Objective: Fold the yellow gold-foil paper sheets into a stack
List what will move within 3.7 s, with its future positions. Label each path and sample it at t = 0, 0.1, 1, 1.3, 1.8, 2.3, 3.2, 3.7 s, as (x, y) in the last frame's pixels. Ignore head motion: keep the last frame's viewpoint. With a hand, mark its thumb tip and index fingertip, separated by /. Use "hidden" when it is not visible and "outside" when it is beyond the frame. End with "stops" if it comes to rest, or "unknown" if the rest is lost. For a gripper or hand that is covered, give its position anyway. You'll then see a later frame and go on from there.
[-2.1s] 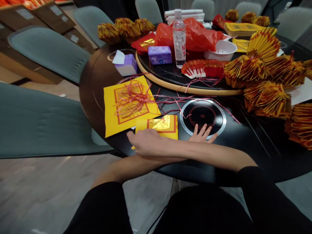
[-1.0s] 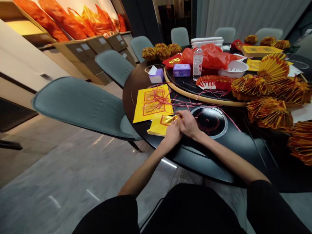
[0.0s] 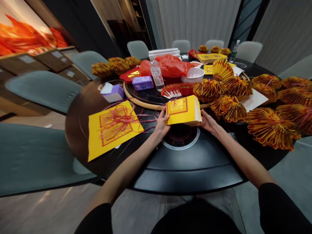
stack of yellow gold-foil paper: (183, 110) (185, 112) (188, 126) (188, 128) (188, 129) (189, 130) (186, 129) (188, 125)
left hand: (171, 114)/(167, 106) (173, 117)/(170, 110) (178, 123)/(172, 116) (178, 121)/(171, 120) (177, 119)/(174, 120) (174, 117)/(173, 119) (169, 119)/(167, 117) (185, 133)/(186, 121)
right hand: (199, 108)/(195, 111) (197, 111)/(191, 114) (192, 125)/(189, 120) (191, 128)/(190, 121) (191, 130)/(189, 122) (192, 130)/(190, 122) (190, 130)/(188, 122) (190, 128)/(190, 116)

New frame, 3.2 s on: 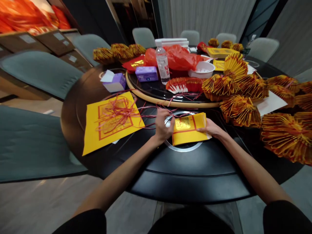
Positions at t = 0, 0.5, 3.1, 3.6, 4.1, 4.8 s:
stack of yellow gold-foil paper: (189, 128) (192, 124) (177, 130) (191, 131) (188, 131) (187, 128)
left hand: (174, 117)/(172, 115) (190, 134)/(191, 120) unknown
right hand: (195, 131)/(193, 122) (196, 129)/(196, 116) unknown

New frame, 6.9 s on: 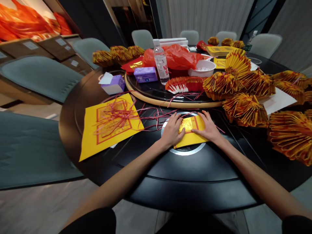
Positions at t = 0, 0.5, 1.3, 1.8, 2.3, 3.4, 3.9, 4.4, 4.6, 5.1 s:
left hand: (183, 128)/(184, 120) (184, 128)/(185, 120) (184, 128)/(185, 119) (184, 128)/(185, 120) (184, 127)/(184, 118) (192, 143)/(196, 135) stops
right hand: (190, 131)/(196, 114) (190, 131)/(196, 115) (200, 122)/(199, 111) (200, 125)/(195, 116) (201, 122)/(201, 120) (205, 120)/(202, 114) (205, 121)/(204, 115) (207, 120)/(205, 114) (207, 121)/(206, 117) (202, 125)/(202, 117)

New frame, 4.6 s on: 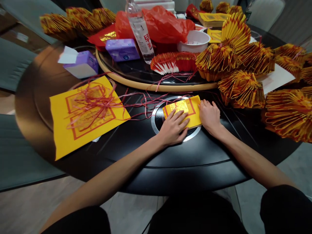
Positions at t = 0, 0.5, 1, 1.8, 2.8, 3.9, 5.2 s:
left hand: (187, 129)/(191, 121) (187, 129)/(190, 121) (185, 127)/(191, 116) (176, 119)/(181, 117) (177, 121)/(183, 112) (184, 124)/(187, 109) (184, 124)/(187, 111)
right hand: (201, 105)/(199, 101) (196, 110)/(195, 101) (201, 112)/(191, 106) (200, 118)/(185, 116) (195, 123)/(186, 124) stops

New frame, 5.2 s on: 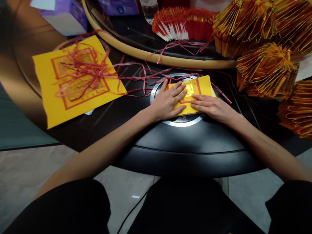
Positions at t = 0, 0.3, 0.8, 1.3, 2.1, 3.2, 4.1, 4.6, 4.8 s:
left hand: (186, 106)/(191, 92) (186, 107)/(190, 91) (186, 108)/(192, 90) (187, 107)/(191, 90) (188, 108)/(190, 91) (186, 107)/(192, 92) (186, 107)/(185, 89) stops
right hand: (198, 109)/(187, 108) (199, 109)/(187, 106) (203, 109)/(189, 105) (202, 113)/(189, 104) (207, 121)/(197, 106) (202, 94)/(200, 100) (185, 56)/(196, 80) (167, 77)/(185, 92) (175, 83)/(193, 96)

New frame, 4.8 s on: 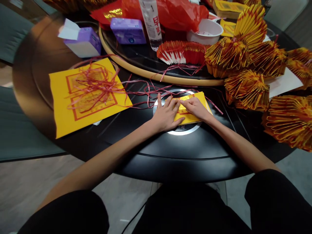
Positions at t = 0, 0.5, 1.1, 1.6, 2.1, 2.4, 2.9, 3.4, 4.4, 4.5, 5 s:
left hand: (183, 117)/(183, 102) (184, 117)/(184, 100) (183, 117)/(183, 101) (184, 117)/(184, 101) (184, 117)/(183, 101) (180, 105)/(181, 95) (170, 87)/(171, 99) (161, 111)/(156, 101) (163, 113)/(155, 104) stops
right hand: (176, 99)/(191, 108) (192, 106)/(204, 115) (219, 96)/(224, 109) (200, 114)/(207, 117) (202, 114)/(212, 119) (204, 107)/(211, 118) (205, 111)/(197, 118) (193, 111)/(195, 119) (169, 110)/(167, 102) stops

